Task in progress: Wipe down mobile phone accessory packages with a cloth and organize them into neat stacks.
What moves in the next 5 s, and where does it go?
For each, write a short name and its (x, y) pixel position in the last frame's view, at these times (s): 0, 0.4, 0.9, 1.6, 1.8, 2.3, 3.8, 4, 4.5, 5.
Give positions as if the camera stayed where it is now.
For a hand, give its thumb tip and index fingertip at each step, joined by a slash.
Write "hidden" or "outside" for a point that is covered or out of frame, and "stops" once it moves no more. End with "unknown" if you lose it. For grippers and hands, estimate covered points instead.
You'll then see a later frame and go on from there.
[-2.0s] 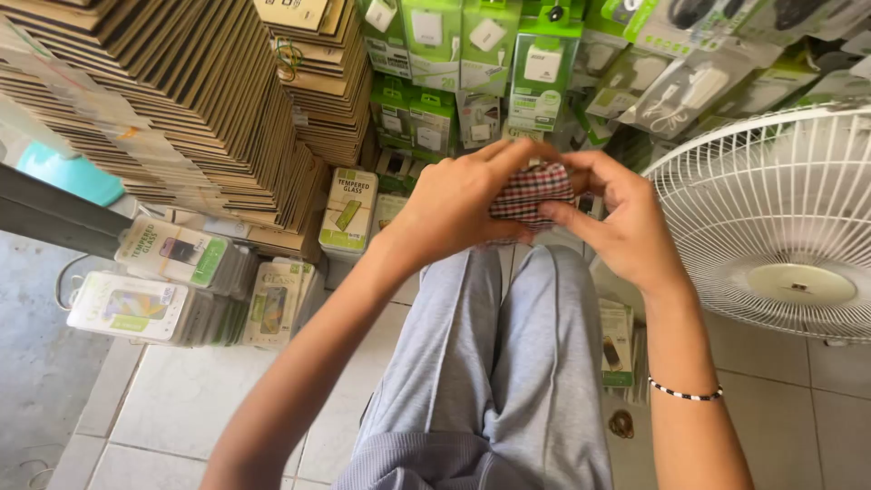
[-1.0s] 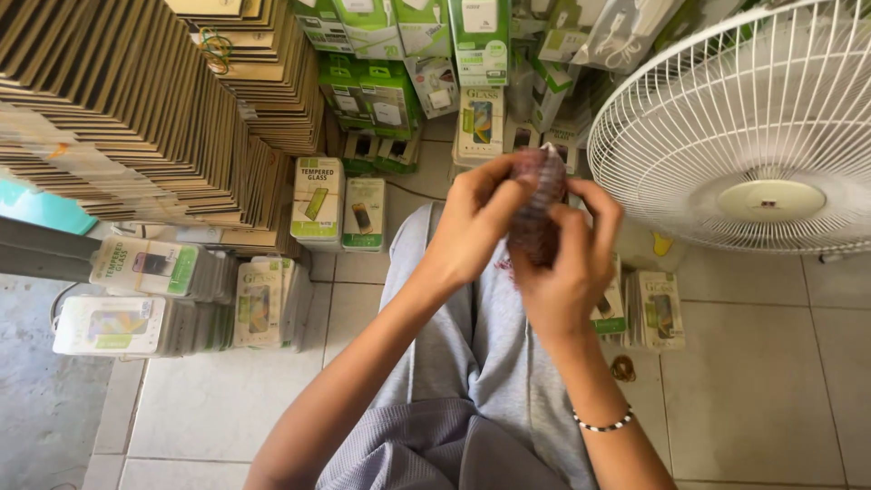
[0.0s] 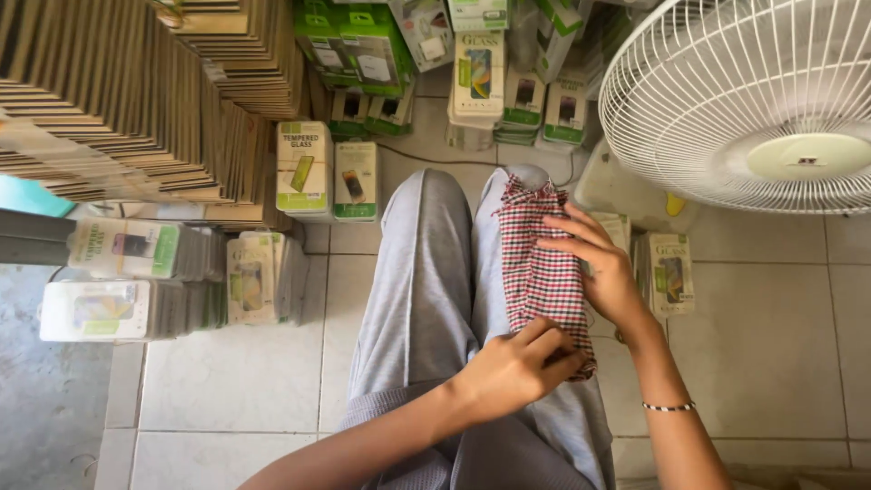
red checkered cloth: (542, 272) (535, 271) (533, 266) (538, 246) (539, 236) (534, 240) (650, 269) (639, 269) (617, 261) (470, 198)
white and green screen protector package: (612, 234) (612, 234) (612, 234) (612, 234) (612, 234) (612, 234) (641, 239) (645, 235) (622, 194) (472, 155)
left hand: (555, 371)/(582, 354) (557, 363)/(559, 331) (528, 293)/(521, 285) (532, 304)/(505, 281) (524, 253)/(498, 260) (521, 247)/(503, 224) (600, 262)/(587, 256) (597, 258)/(580, 248) (578, 206)/(571, 194) (426, 171)/(493, 167)
right hand: (556, 265)/(540, 248) (557, 374)/(562, 327) (569, 311)/(596, 290) (567, 284)/(573, 256) (568, 231)/(569, 221) (544, 285)/(546, 245) (639, 271)/(653, 262) (623, 269)/(647, 274) (610, 260)/(615, 250) (459, 220)/(514, 158)

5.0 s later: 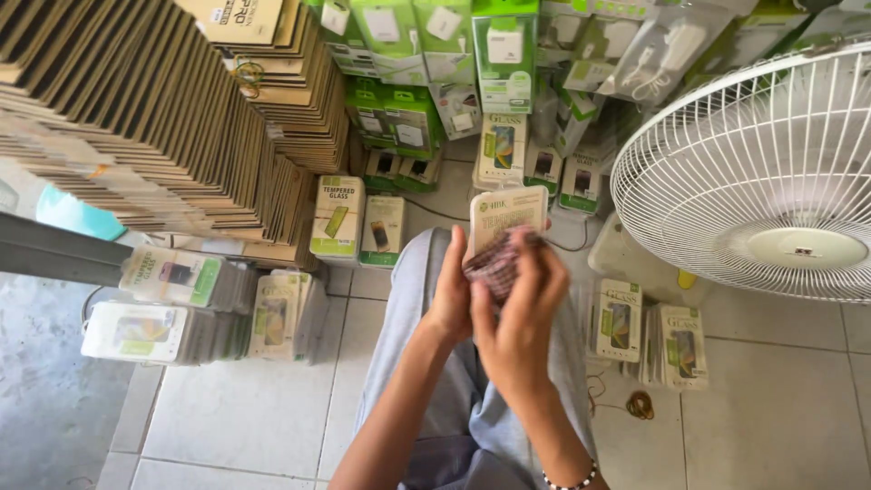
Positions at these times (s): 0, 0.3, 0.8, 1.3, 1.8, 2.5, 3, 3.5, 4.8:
red checkered cloth: (497, 263) (508, 250) (566, 218) (537, 271) (464, 299) (512, 282) (505, 300) (550, 281) (561, 282)
white and green screen protector package: (505, 231) (469, 293) (465, 307) (465, 270) (442, 261) (456, 283) (478, 283) (484, 300) (491, 279)
left hand: (459, 233)/(519, 235) (450, 247)/(499, 222) (469, 275)/(494, 218) (477, 275)/(503, 217) (445, 278)/(482, 214) (479, 278)/(503, 234) (484, 289)/(514, 244) (476, 306)/(522, 264) (498, 255)/(485, 214)
right hand: (485, 280)/(539, 233) (484, 268)/(499, 235) (548, 209)/(564, 191) (536, 252)/(550, 230) (458, 307)/(460, 271) (484, 283)/(497, 262) (490, 287)/(508, 272) (529, 283)/(540, 266) (550, 269)/(545, 259)

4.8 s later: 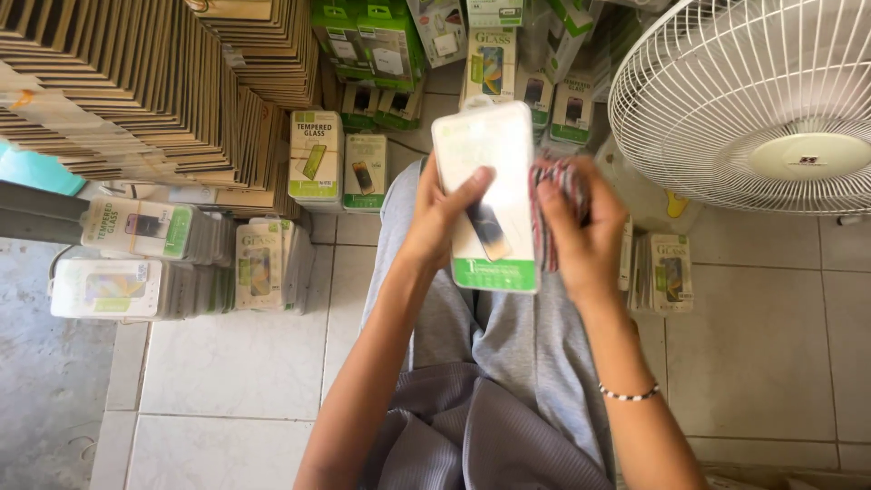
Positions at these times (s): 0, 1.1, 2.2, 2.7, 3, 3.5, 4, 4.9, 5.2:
red checkered cloth: (558, 201) (516, 112) (512, 187) (495, 228) (509, 244) (505, 247) (463, 287) (507, 179) (506, 168)
white and green screen protector package: (487, 197) (484, 213) (476, 210) (473, 205) (454, 210) (480, 215) (454, 199) (469, 235) (478, 238)
left hand: (490, 180)/(473, 139) (438, 166)/(502, 156) (413, 169)/(455, 123) (405, 167)/(460, 128) (386, 171)/(465, 136) (455, 185)/(468, 161) (428, 165)/(462, 170) (474, 192)/(473, 144) (479, 194)/(474, 151)
right hand: (547, 187)/(540, 179) (511, 134)/(517, 103) (496, 214)/(499, 186) (487, 248)/(493, 219) (492, 260)/(495, 235) (506, 265)/(496, 246) (465, 307)/(451, 279) (498, 168)/(501, 146) (500, 163)/(499, 140)

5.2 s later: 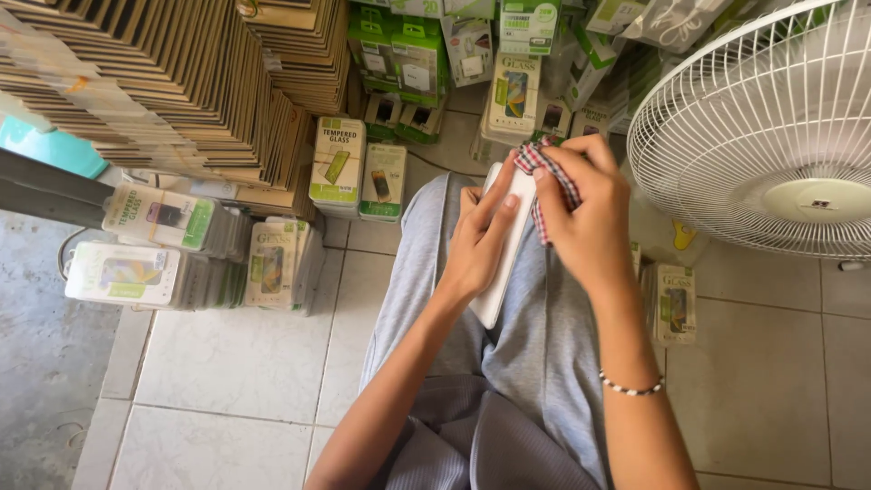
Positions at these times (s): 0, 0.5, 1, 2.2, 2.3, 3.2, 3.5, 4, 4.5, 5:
red checkered cloth: (547, 177) (525, 294) (534, 243) (528, 231) (539, 222) (565, 210) (571, 196) (596, 189) (575, 148) (513, 217)
white and green screen protector package: (506, 245) (472, 192) (507, 186) (517, 233) (519, 242) (525, 247) (527, 223) (519, 224) (519, 220) (520, 190)
left hand: (513, 202)/(510, 159) (488, 159)/(434, 122) (488, 189)/(498, 176) (519, 204)/(533, 169) (521, 212)/(536, 176) (529, 256)/(544, 186) (529, 249)/(552, 194) (475, 177)/(520, 143) (481, 175)/(536, 165) (471, 158)/(517, 130)
right hand: (542, 172)/(543, 150) (521, 316)/(511, 283) (529, 260)/(534, 231) (520, 249)/(510, 216) (535, 226)/(533, 193) (568, 204)/(577, 174) (564, 198)/(574, 166) (594, 185)/(612, 159) (560, 154)/(571, 124) (514, 224)/(523, 201)

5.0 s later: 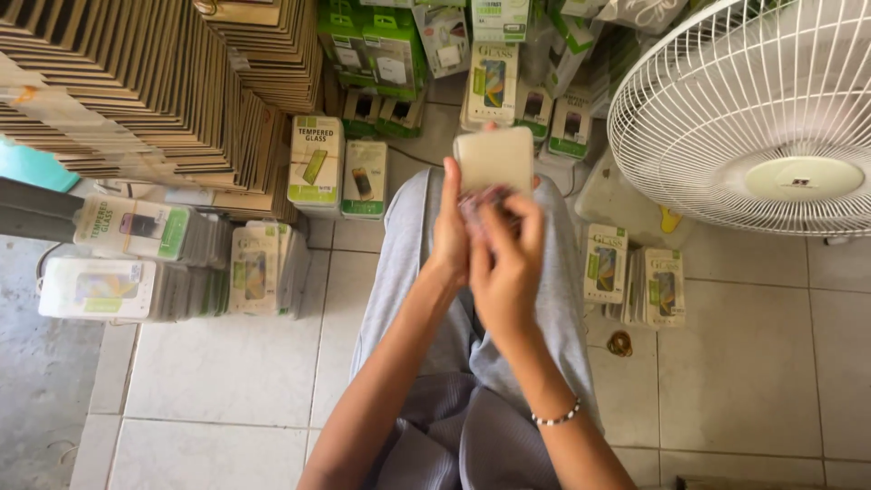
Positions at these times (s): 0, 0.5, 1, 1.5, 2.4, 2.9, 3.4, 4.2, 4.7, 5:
red checkered cloth: (487, 212) (467, 262) (476, 264) (518, 252) (343, 181) (390, 161) (393, 173) (392, 130) (595, 171) (649, 307)
white and green screen protector package: (494, 184) (470, 182) (467, 188) (473, 232) (342, 169) (355, 148) (359, 147) (360, 155) stops
left hand: (441, 154)/(488, 122) (408, 149)/(466, 117) (393, 159)/(461, 132) (451, 190)/(477, 192) (327, 152)/(309, 108) (333, 151)/(328, 133) (358, 174)/(346, 150) (383, 182)/(381, 147) (546, 148)/(561, 135) (656, 262)/(665, 251)
right hand: (489, 219)/(496, 195) (463, 277)/(460, 251) (471, 286)/(463, 260) (511, 272)/(509, 242) (331, 186)/(339, 159) (382, 147)/(393, 145) (383, 160)/(388, 163) (400, 115)/(401, 114) (610, 156)/(608, 141) (663, 294)/(659, 286)

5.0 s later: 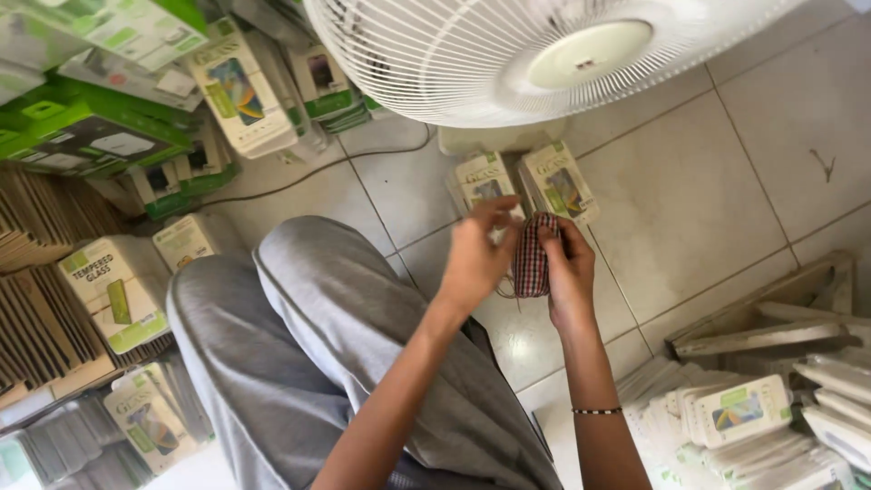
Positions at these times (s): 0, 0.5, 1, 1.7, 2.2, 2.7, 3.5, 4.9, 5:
red checkered cloth: (535, 255) (538, 280) (536, 252) (532, 243) hidden hidden hidden hidden hidden
white and green screen protector package: (188, 245) (188, 245) (188, 245) (188, 245) (188, 245) (188, 245) (217, 258) (200, 257) (204, 255)
stack of green-edged screen protector packages: (195, 249) (195, 249) (195, 249) (195, 249) (195, 249) (195, 249) (222, 262) (205, 259) (209, 257)
yellow rubber band: (508, 286) (564, 263) (571, 256) (542, 214) (128, 291) hidden hidden hidden hidden
left hand: (508, 215)/(513, 194) (540, 288)/(544, 264) (547, 275)/(565, 264) (531, 194)/(534, 180) (194, 309)/(217, 305) (225, 295)/(234, 309) (226, 287)/(211, 294) (190, 269)/(181, 279) (191, 266)/(191, 278)
right hand: (545, 230)/(539, 219) (579, 267)/(577, 262) (590, 256)/(593, 251) (567, 239)/(564, 241) (40, 315)/outside (154, 248)/(224, 209) (241, 253)/(243, 253) (230, 255)/(230, 248) (231, 253)/(232, 249)

